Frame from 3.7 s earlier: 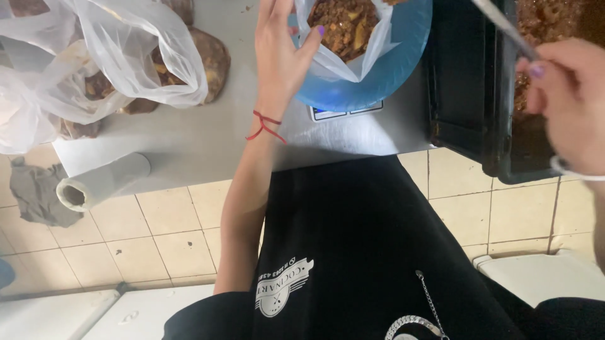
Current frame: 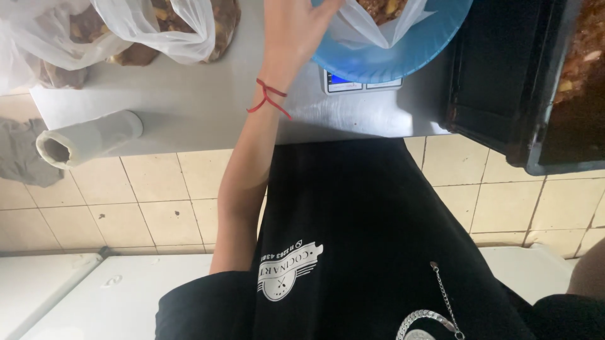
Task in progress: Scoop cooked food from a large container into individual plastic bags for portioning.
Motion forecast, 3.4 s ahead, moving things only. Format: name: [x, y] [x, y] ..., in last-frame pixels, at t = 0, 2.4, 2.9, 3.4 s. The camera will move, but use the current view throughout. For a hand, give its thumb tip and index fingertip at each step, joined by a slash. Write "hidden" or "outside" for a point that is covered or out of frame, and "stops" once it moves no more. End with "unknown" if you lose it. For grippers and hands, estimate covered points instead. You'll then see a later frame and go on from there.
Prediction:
metal ladle: hidden hidden [419, 3] outside

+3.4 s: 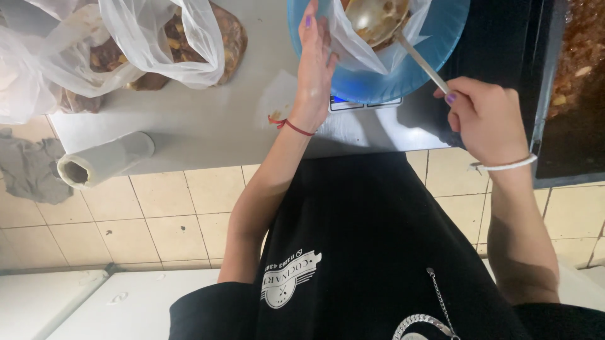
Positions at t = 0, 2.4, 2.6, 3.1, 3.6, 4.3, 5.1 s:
plastic bag of stew: [373, 33] outside outside [320, 41] [148, 147] [163, 108] [170, 100]
left hand: [306, 24]/[311, 2] outside outside outside/[286, 5] [80, 192]/[85, 162] [153, 125]/[136, 121] [137, 147]/[88, 154]
right hand: [452, 93]/[438, 93] [518, 34]/[535, 0] [484, 4]/outside outside [203, 97]/[204, 102] [194, 104]/[169, 89] [185, 77]/[176, 77]

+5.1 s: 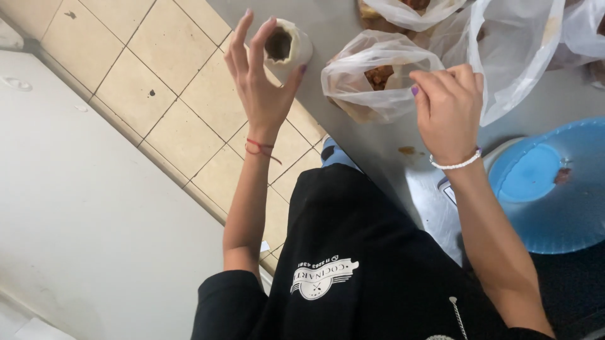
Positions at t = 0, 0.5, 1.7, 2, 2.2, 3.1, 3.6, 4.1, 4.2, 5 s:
plastic bag of stew: [378, 77] [375, 71] [377, 75] [376, 84] [384, 80] [372, 55] stops
plastic bag of stew: [501, 52] [501, 52] [501, 52] [501, 52] [501, 52] [486, 48] [480, 35] [468, 40] stops
plastic bag of stew: [408, 11] [408, 11] [408, 11] [408, 11] [408, 11] [408, 11] [408, 11] outside outside outside
left hand: [302, 64]/[274, 25] [310, 52]/[288, 9] [361, 124]/[367, 90] [358, 122]/[337, 104] [374, 98]/[358, 91] [457, 45]/[441, 44] [446, 35]/[459, 21] [364, 3]/[361, 13] [362, 2]/[358, 13] outside
right hand: [418, 89]/[413, 79] [363, 97]/[369, 40] [393, 92]/[381, 81] [403, 97]/[398, 83] [407, 84]/[396, 69] [507, 58]/[501, 51] [478, 66]/[494, 19] outside outside outside

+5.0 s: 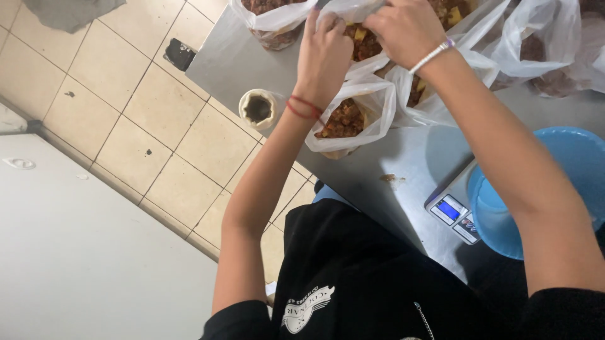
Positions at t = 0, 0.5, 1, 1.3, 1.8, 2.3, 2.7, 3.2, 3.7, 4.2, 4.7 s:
roll of plastic bags: [262, 109] [274, 112] [350, 242] [400, 259] [432, 266] [444, 274] [444, 268] [439, 278] [437, 265] stops
empty clear plastic bag: hidden hidden hidden hidden hidden hidden hidden [440, 273] [457, 294] [443, 274] [481, 319]
plastic bag of stew: [359, 40] [389, 31] stops
left hand: [344, 51]/[343, 44] [285, 125]/[262, 88] [331, 250]/[355, 218] [388, 268]/[425, 263] [423, 282]/[457, 278] [418, 282]/[458, 262] [419, 266]/[445, 266] [411, 275]/[431, 265] [411, 271]/[427, 258] [415, 271]/[431, 262] [416, 273]/[428, 265]
right hand: [386, 32]/[375, 29] [377, 163]/[367, 149] [380, 231]/[376, 199] [393, 250]/[390, 215] [412, 267]/[427, 249] [405, 275]/[452, 258] [419, 270]/[454, 263] [461, 291]/[462, 286] [471, 327]/[487, 321] [436, 288]/[438, 283] [449, 301]/[470, 297]

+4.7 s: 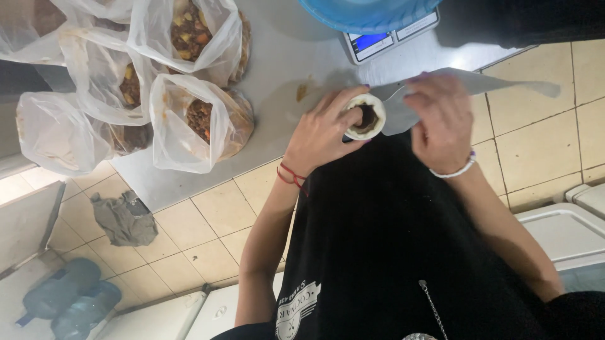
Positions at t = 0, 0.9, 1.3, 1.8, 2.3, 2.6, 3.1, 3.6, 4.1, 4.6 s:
roll of plastic bags: [363, 116] [362, 117] [365, 114] [377, 115] [367, 118] [184, 192] [69, 211] [60, 237] stops
empty clear plastic bag: [463, 87] [453, 66] [444, 61] [465, 71] [473, 66] [457, 120] [377, 133] [361, 121] [351, 49] [338, 57]
left hand: [365, 137]/[356, 122] [365, 139]/[349, 117] [366, 135]/[353, 116] [384, 125]/[379, 111] [374, 120]/[360, 115] [247, 177]/[226, 196] [110, 168]/[108, 182] [112, 180]/[109, 192] [311, 87]/[315, 74] [273, 92]/[272, 74]
right hand: [418, 116]/[411, 94] [434, 87]/[423, 90] [407, 99]/[409, 94] [411, 80]/[409, 79] [479, 89]/[475, 90] [482, 101]/[477, 102] [404, 100]/[400, 101] [415, 73]/[410, 81] [518, 55]/[425, 27] [408, 121]/[403, 113]

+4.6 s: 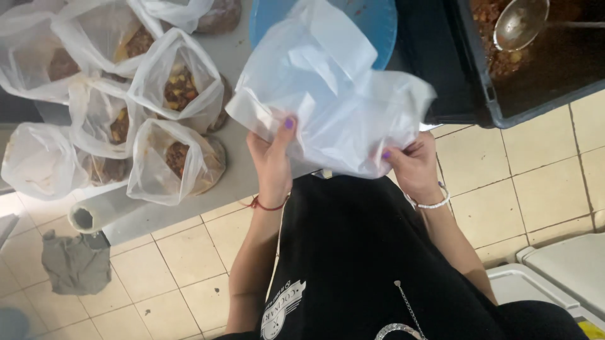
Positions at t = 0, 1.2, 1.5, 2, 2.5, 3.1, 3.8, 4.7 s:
empty clear plastic bag: [326, 99] [455, 200] [392, 222] [412, 226] [409, 230] [361, 86] [373, 35] [352, 40]
left hand: [277, 121]/[275, 109] [377, 230]/[364, 213] [306, 158]/[333, 171] [347, 248]/[371, 209] [326, 248]/[316, 238] [342, 109]/[309, 100] [319, 74]/[314, 72] [312, 63]/[321, 41]
right hand: [381, 150]/[377, 144] [532, 191]/[501, 130] [450, 274]/[428, 240] [497, 193]/[444, 186] [515, 232]/[501, 234] [381, 111]/[359, 80] [407, 38]/[410, 33] [360, 49]/[356, 43]

